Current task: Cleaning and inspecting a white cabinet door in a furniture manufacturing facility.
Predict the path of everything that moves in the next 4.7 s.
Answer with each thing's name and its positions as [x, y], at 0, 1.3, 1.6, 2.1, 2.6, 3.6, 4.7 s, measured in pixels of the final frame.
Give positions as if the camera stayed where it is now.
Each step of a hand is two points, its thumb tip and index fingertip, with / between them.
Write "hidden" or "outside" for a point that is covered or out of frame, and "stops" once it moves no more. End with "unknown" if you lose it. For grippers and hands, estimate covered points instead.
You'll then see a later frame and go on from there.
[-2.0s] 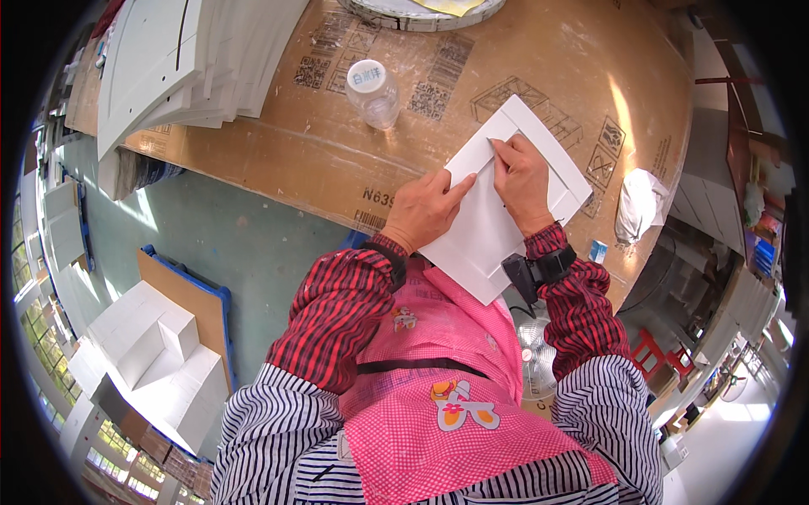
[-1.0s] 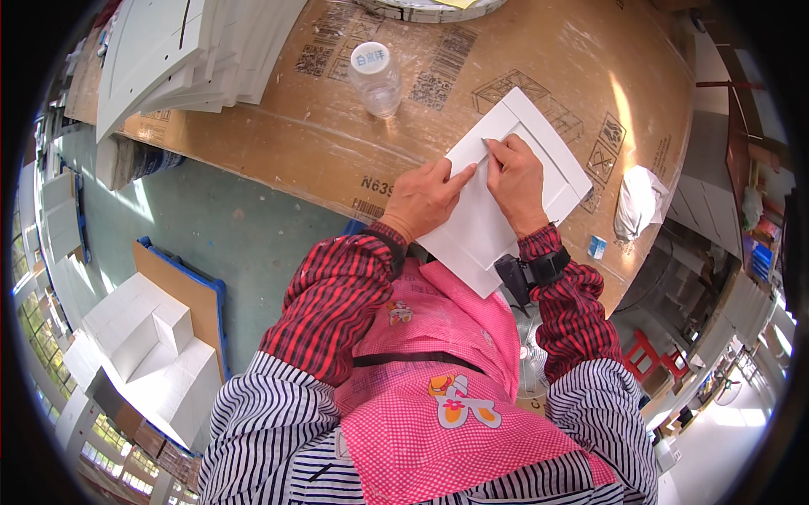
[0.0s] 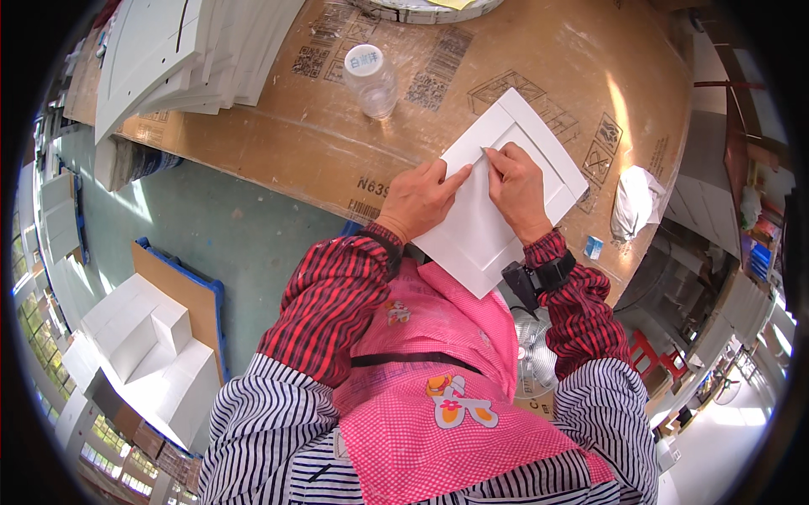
blade with black taped handle: [484, 151] [449, 171] [471, 198] [507, 246] [487, 204] stops
left hand: [450, 190]/[473, 168] [447, 182]/[451, 170] [426, 166]/[419, 169] [358, 176]/[350, 188] [408, 178]/[399, 191] [427, 179]/[416, 190] [424, 172]/[414, 182]
right hand: [495, 160]/[491, 149] [463, 179]/[456, 168] [453, 177]/[445, 169] [429, 197]/[418, 186] [474, 150]/[466, 140] [562, 157]/[569, 157] [497, 275]/[496, 269]

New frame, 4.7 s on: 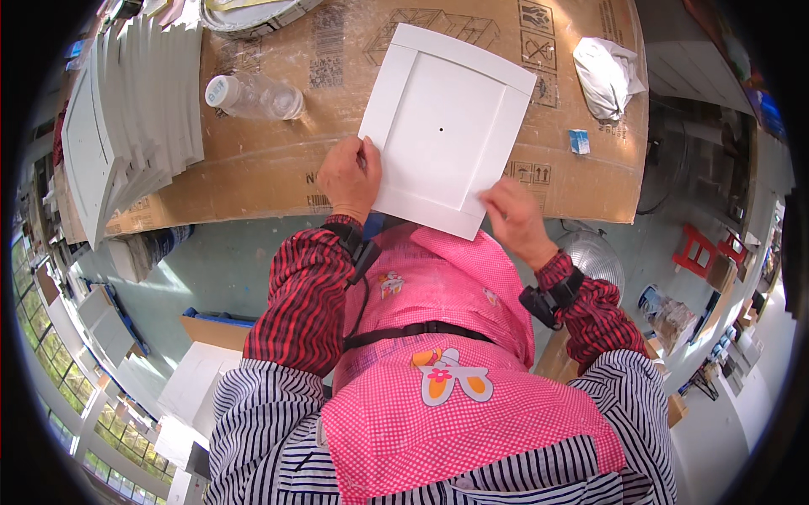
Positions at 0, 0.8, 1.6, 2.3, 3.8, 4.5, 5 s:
white cabinet door: [441, 129] [443, 132] [434, 128] [398, 93] stops
small blue putty scraper: [579, 141] [579, 141] [558, 118] outside outside outside outside
left hand: [368, 142]/[363, 155] [416, 250]/[406, 249] [392, 199]/[408, 226] [386, 169]/[390, 192] [390, 173]/[390, 187] [385, 166]/[388, 194] [382, 168]/[385, 190]
right hand: [485, 211]/[480, 205] [537, 149]/[541, 143] [559, 127]/[566, 114] outside outside outside outside

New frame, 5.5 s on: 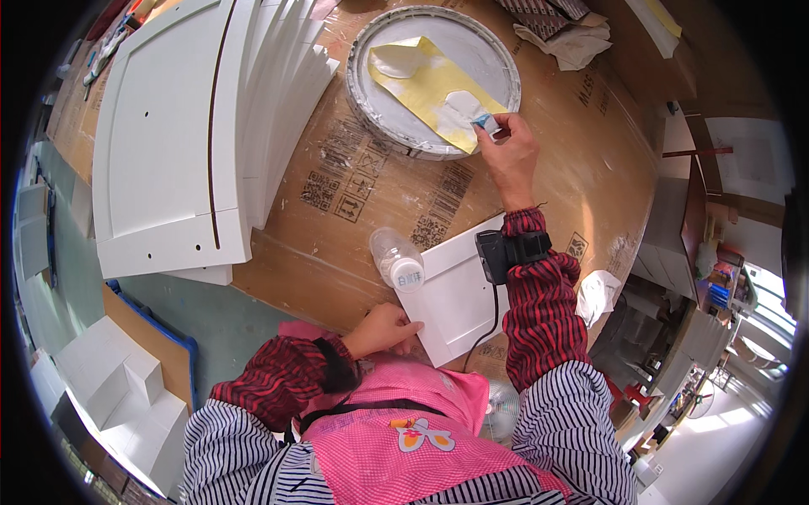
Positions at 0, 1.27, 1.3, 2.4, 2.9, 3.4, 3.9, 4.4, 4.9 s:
white cabinet door: [463, 290] [463, 290] [477, 295] [503, 305] [499, 307] [499, 306] [498, 305] [486, 282] [486, 275]
small blue putty scraper: [485, 124] [508, 170] [516, 183] [507, 376] [504, 371] [507, 374] [506, 378] [524, 354] [502, 193]
left hand: [422, 324]/[411, 335] [424, 334]/[413, 342] [423, 332]/[413, 338] [448, 339]/[438, 332] [459, 345]/[450, 336] [462, 350]/[455, 341] [466, 350]/[457, 342] [432, 327]/[425, 324] [412, 334]/[400, 346]
right hand: [479, 129]/[494, 123] [522, 164]/[508, 171] [529, 178]/[515, 183] [493, 376]/[507, 365] [491, 372]/[508, 361] [493, 375]/[511, 364] [494, 378]/[513, 369] [515, 354]/[524, 342] [488, 201]/[500, 194]

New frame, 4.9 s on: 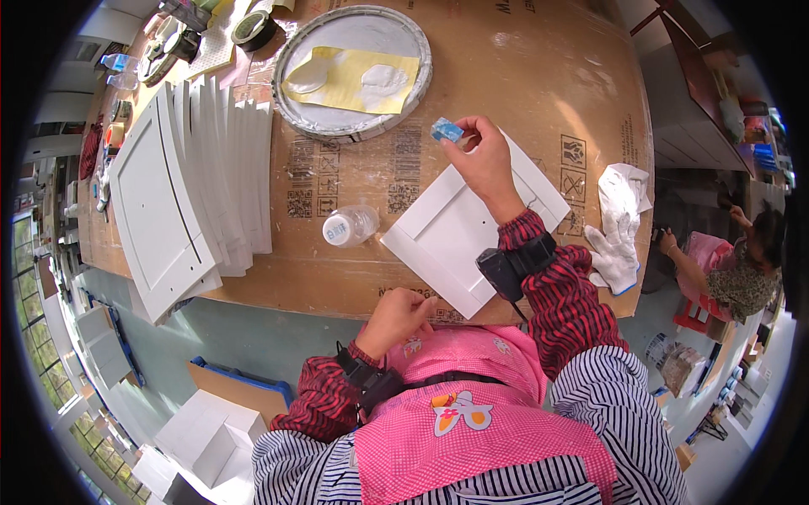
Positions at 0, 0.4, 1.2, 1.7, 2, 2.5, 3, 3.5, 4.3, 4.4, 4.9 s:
small blue putty scraper: [446, 130] [376, 103] stops
white work glove with blue cuff: [614, 258] [614, 258] [614, 258] [614, 258] [614, 258] [615, 253] [616, 263] [592, 274] [604, 294] [604, 280] [596, 289]
left hand: [434, 301]/[430, 318] [420, 302]/[416, 315] [409, 292]/[402, 310] [418, 293]/[413, 311] [436, 300]/[429, 317] [484, 335]/[482, 334] [562, 346]/[551, 335] [571, 294]/[565, 293] [591, 302]/[596, 296] [572, 299]/[577, 294] [563, 285]/[566, 276]
right hand: [442, 144]/[454, 133] [375, 118]/[392, 104] [469, 210]/[466, 183] [428, 235]/[405, 219] [483, 199]/[481, 169] [602, 250]/[611, 240] [618, 268]/[615, 261] [582, 297]/[575, 294] [586, 282]/[584, 277] [586, 283]/[583, 280] [562, 316]/[556, 313]

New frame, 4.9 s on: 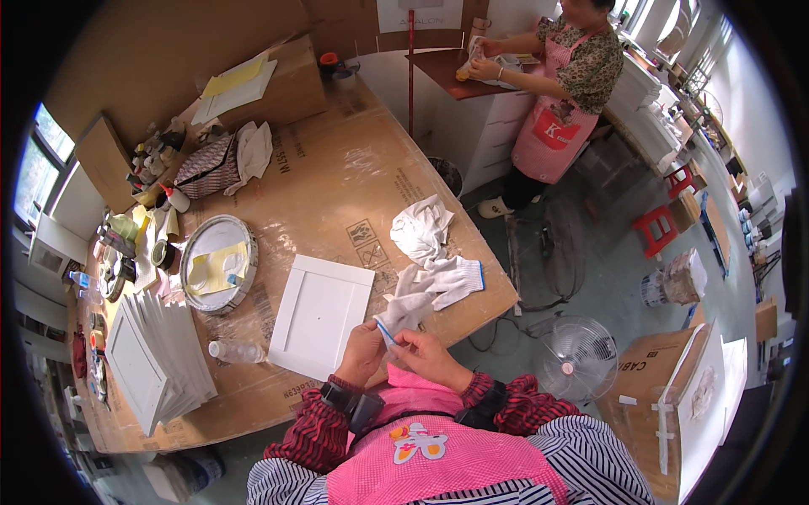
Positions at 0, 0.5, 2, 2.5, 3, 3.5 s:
white work glove with blue cuff: [404, 309] [381, 306] [374, 293] [369, 305] [378, 302] [366, 290]
left hand: [394, 325]/[400, 318] [400, 309]/[410, 298] [383, 269]/[399, 252] [347, 268]/[394, 262] [353, 269]/[385, 255] [319, 255]/[352, 239]
right hand: [391, 345]/[394, 346] [378, 342]/[385, 344] [369, 344]/[376, 346] [365, 360]/[373, 364] [368, 356]/[379, 360] [363, 351]/[371, 353]

